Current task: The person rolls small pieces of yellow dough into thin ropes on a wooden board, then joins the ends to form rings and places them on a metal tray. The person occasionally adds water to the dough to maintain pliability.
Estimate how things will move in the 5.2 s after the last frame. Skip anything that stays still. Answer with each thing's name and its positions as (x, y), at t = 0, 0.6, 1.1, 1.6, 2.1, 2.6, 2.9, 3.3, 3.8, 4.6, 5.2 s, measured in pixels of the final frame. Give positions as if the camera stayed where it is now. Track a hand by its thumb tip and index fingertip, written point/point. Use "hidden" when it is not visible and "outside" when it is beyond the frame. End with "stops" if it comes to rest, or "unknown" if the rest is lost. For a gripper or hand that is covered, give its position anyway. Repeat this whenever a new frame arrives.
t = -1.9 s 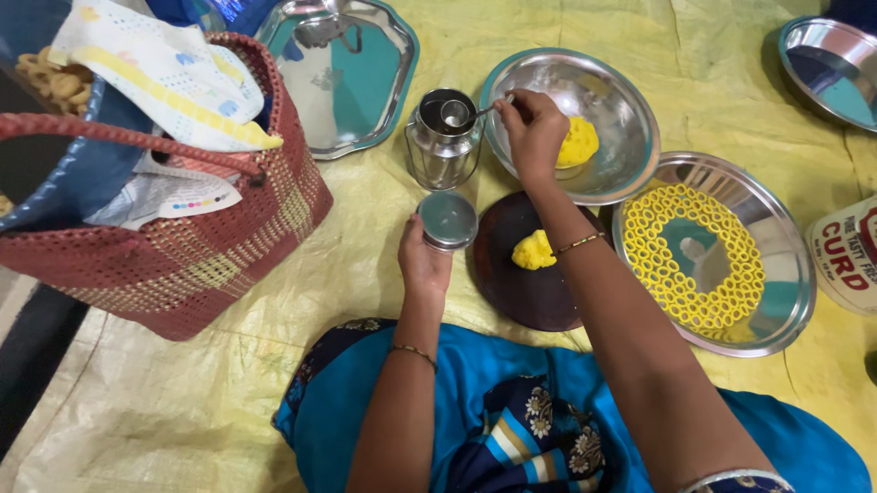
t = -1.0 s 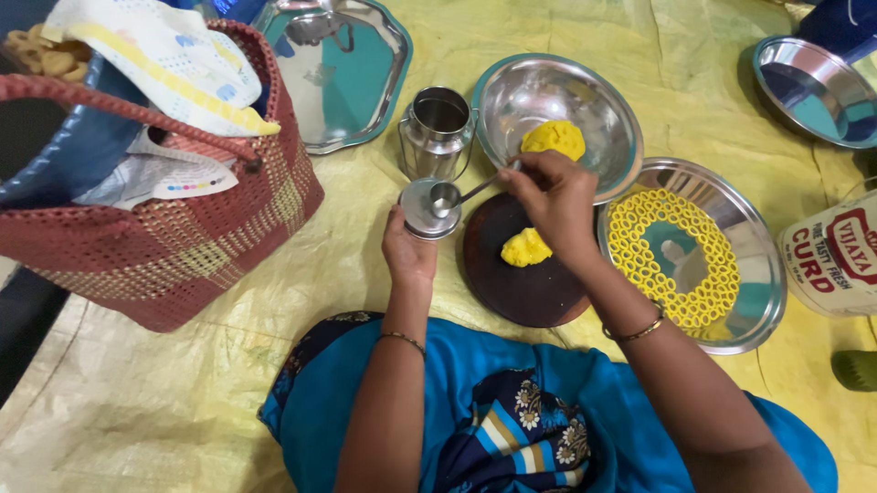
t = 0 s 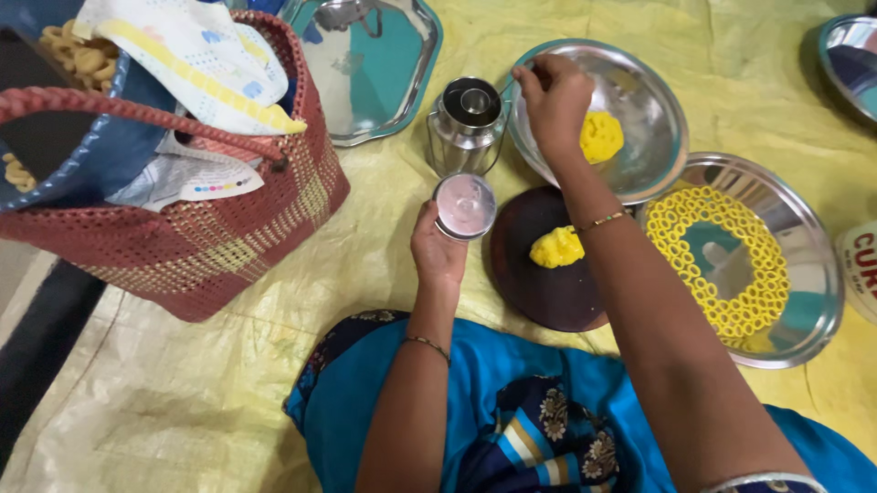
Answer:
round steel can lid: (463, 205) (450, 163) (487, 108) (481, 104) stops
small yellow dough piece: (556, 248) (556, 248) (556, 248) (556, 248) (561, 257) (554, 238) (563, 246) (573, 274) (580, 237) (573, 249) (574, 252)
left hand: (430, 204)/(439, 193) (423, 179)/(424, 170) (482, 126)/(486, 119) (491, 196)/(481, 173) (507, 250)/(500, 239) (517, 253)/(507, 237) (513, 252)/(505, 243) (512, 251)/(507, 243) (515, 250)/(510, 241) (511, 245)/(509, 240) (514, 252)/(509, 247)
right hand: (518, 68)/(531, 67) (513, 147)/(521, 139) (598, 261)/(598, 256) (605, 234)/(614, 216) (534, 285)/(534, 242) (519, 248)/(537, 236) (522, 284)/(543, 234) (545, 297)/(550, 263) (538, 220)/(551, 221) (541, 252)/(552, 215) (535, 258)/(556, 216)

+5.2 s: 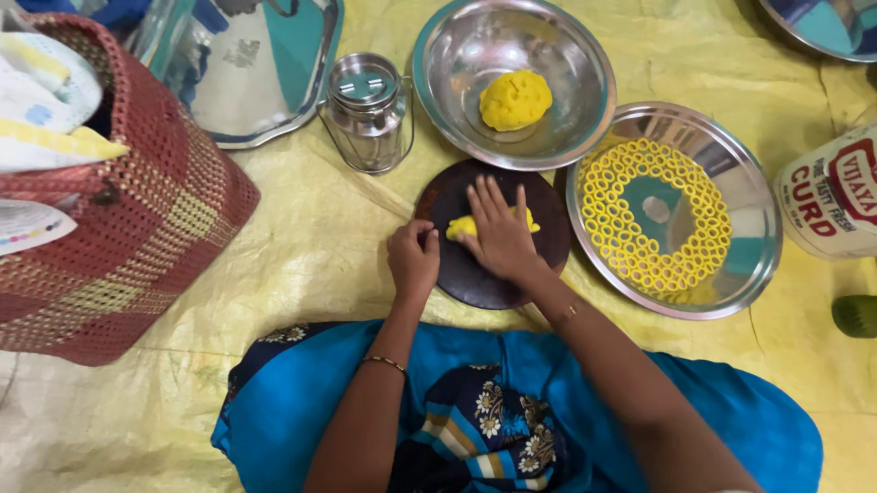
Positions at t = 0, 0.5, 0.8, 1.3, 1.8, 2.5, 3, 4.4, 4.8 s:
small yellow dough piece: (492, 225) (480, 229) (477, 238) (489, 235) (498, 239) (496, 236) (492, 237) (476, 230) (477, 227)
left hand: (435, 232)/(430, 227) (373, 319)/(364, 282) (189, 436)/(174, 402) (212, 429)/(200, 401) (225, 412)/(218, 385) (443, 287)/(446, 267) (465, 259)/(458, 219) (451, 268)/(406, 231) (453, 264)/(410, 226)
right hand: (457, 236)/(474, 188) (458, 258)/(468, 208) (469, 258)/(490, 211) (480, 258)/(497, 215) (510, 245)/(527, 212) (539, 227)/(553, 204) (522, 231)/(536, 204) (447, 203)/(472, 196) (457, 209)/(473, 179)

